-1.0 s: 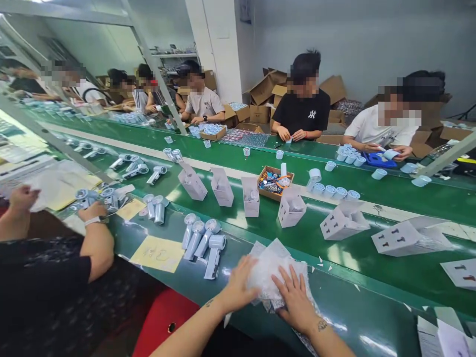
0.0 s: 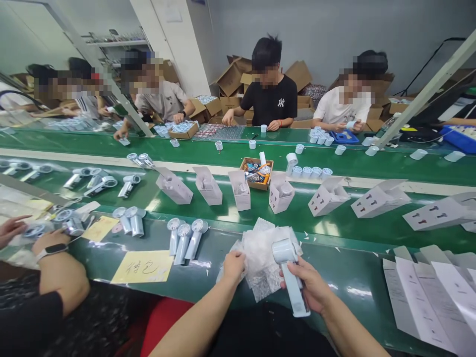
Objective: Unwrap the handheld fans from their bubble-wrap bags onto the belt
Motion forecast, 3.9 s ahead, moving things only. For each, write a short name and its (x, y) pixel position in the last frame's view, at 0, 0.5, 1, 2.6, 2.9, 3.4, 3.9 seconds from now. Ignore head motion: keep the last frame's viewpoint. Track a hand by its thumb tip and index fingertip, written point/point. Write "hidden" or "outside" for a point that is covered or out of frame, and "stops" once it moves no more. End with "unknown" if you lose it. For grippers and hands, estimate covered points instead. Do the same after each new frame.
light blue handheld fan: (290, 275) (287, 304) (304, 308) hidden (323, 272) (350, 268) (350, 268)
light blue handheld fan: (196, 238) (196, 238) (196, 238) (196, 238) (196, 238) (299, 255) (333, 280)
bubble-wrap bag: hidden (260, 259) (276, 261) hidden (321, 271) (352, 271) (352, 271)
right hand: (286, 263)/(282, 258) (275, 288)/(269, 276) (298, 282)/(299, 285) (314, 290)/(304, 280) (325, 269)/(323, 254) (316, 237)/(306, 238) (333, 254)/(318, 265)

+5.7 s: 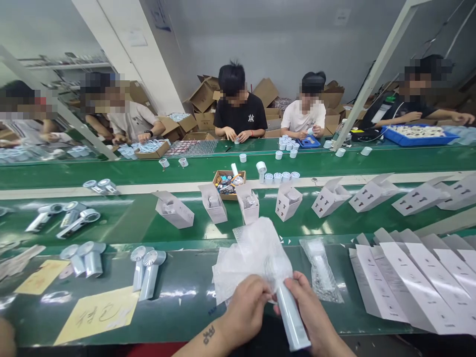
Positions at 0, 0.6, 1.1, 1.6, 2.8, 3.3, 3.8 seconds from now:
light blue handheld fan: (289, 307) (289, 301) (300, 261) (304, 259) stops
light blue handheld fan: (150, 274) (150, 274) (170, 264) (289, 268) (281, 308) (292, 317) (286, 318)
bubble-wrap bag: (264, 253) (286, 300) (301, 264) (304, 261) stops
bubble-wrap bag: hidden hidden hidden (255, 237) (246, 289) (261, 251) (266, 251)
left hand: (269, 294)/(274, 305) (262, 286)/(264, 297) (179, 261)/(174, 274) (249, 218)/(245, 224) (249, 263)/(247, 270) (262, 295)/(270, 302) (258, 299)/(270, 306)
right hand: (282, 275)/(286, 280) (300, 318)/(291, 286) (287, 257)/(289, 246) (289, 244)/(279, 262) (272, 294)/(265, 277) (276, 293)/(275, 275) (279, 282)/(277, 277)

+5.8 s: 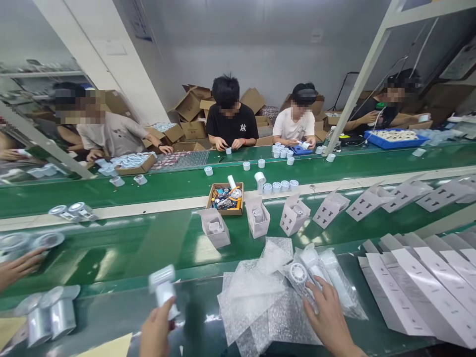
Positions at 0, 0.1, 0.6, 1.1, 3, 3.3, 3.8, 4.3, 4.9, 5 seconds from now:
light blue handheld fan: (165, 293) (221, 280) (322, 281) (323, 324) (375, 316) (366, 293) (170, 262) (170, 226) (197, 223) (197, 223)
bubble-wrap bag: hidden hidden (276, 252) (276, 319) (330, 306) (303, 288) (163, 263) (189, 231) (209, 225) (210, 224)
white product box: hidden hidden hidden hidden (418, 291) (393, 288) (244, 256) (202, 242) (208, 236) (207, 237)
left hand: (174, 296)/(176, 308) (224, 295)/(224, 302) (276, 255)/(271, 256) (279, 282)/(278, 288) (324, 328)/(349, 313) (288, 271)/(282, 279) (135, 268)/(123, 274) (189, 232)/(191, 234) (196, 238)/(207, 218) (196, 238)/(207, 215)
right hand: (300, 296)/(301, 285) (289, 286)/(287, 278) (311, 281)/(300, 271) (300, 315)/(289, 289) unknown

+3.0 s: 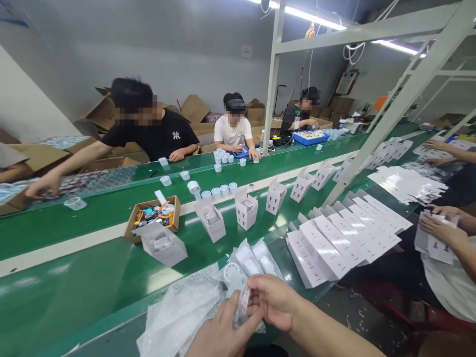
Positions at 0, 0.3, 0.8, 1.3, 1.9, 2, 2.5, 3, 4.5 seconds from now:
light blue handheld fan: (242, 305) (208, 302) outside (63, 287) (110, 267) (111, 265) (121, 263) (130, 262) hidden
bubble-wrap bag: (242, 305) (208, 302) outside (63, 287) (110, 267) (111, 265) (121, 263) (130, 262) hidden
white product box: (305, 260) (304, 262) (137, 294) (106, 292) (115, 280) (115, 281) (125, 278) (137, 272) (151, 250)
left hand: (236, 332)/(255, 305) (187, 291)/(187, 301) outside (61, 289)/(67, 290) (85, 292)/(108, 257) (84, 291)/(107, 254) (98, 278)/(113, 249) (109, 279)/(116, 264) (142, 256)/(146, 250)

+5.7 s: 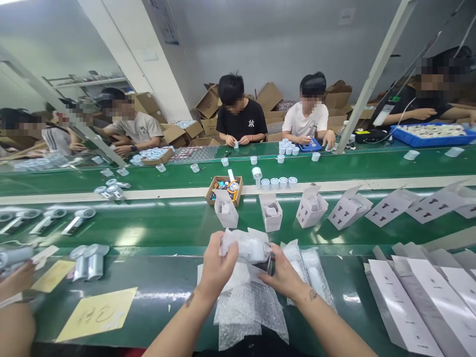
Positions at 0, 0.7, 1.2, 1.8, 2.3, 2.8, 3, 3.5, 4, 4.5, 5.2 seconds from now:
light blue handheld fan: (296, 266) (296, 266) (296, 266) (296, 266) (288, 260) (352, 239) (350, 241) hidden hidden hidden hidden
light blue handheld fan: (247, 248) (263, 259) hidden hidden hidden hidden hidden hidden hidden hidden hidden
bubble-wrap bag: (296, 266) (296, 266) (296, 266) (296, 266) (288, 260) (353, 238) (350, 241) hidden hidden hidden hidden
bubble-wrap bag: (247, 248) (263, 259) hidden hidden hidden hidden hidden hidden hidden hidden hidden
white product box: (258, 266) (266, 258) (200, 229) (205, 209) stops
white product box: hidden hidden (383, 266) (351, 253) (344, 250) (345, 259) (348, 255) (345, 242) (296, 246) (176, 214) (189, 213)
white product box: hidden hidden hidden hidden (406, 294) (406, 294) (406, 294) (406, 288) (382, 255) (376, 266) (367, 281)
left hand: (235, 244)/(229, 241) (267, 290)/(269, 269) (197, 232)/(194, 237) (247, 228)/(250, 229) (297, 291)/(305, 287) (337, 224)/(333, 222) (346, 238)/(343, 238) (348, 262)/(351, 257) (277, 257)/(285, 252) (169, 218)/(176, 217) (314, 294)/(338, 298)
right hand: (263, 275)/(264, 249) (272, 275)/(269, 250) (361, 260)/(362, 259) (349, 256)/(364, 248) (343, 261)/(352, 246) (342, 263)/(352, 243) (340, 263)/(351, 244) (402, 259)/(407, 245) (374, 259)/(384, 241) unknown

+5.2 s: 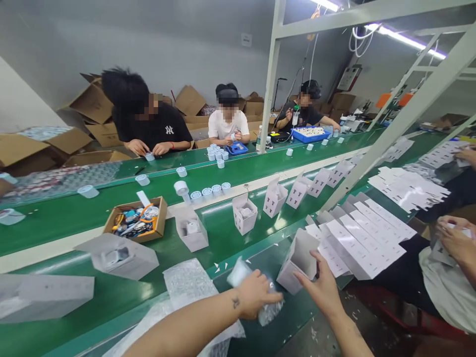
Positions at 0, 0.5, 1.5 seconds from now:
stack of bubble-wrap bags: (182, 307) (182, 307) (179, 334)
light blue handheld fan: (253, 286) (241, 259) hidden
bubble-wrap bag: (255, 289) (241, 259) hidden
white product box: (299, 261) (248, 273) outside
left hand: (260, 307)/(279, 296) (238, 259)/(234, 249) outside
right hand: (300, 270)/(310, 252) (250, 283)/(257, 256) (197, 329)/(195, 301)

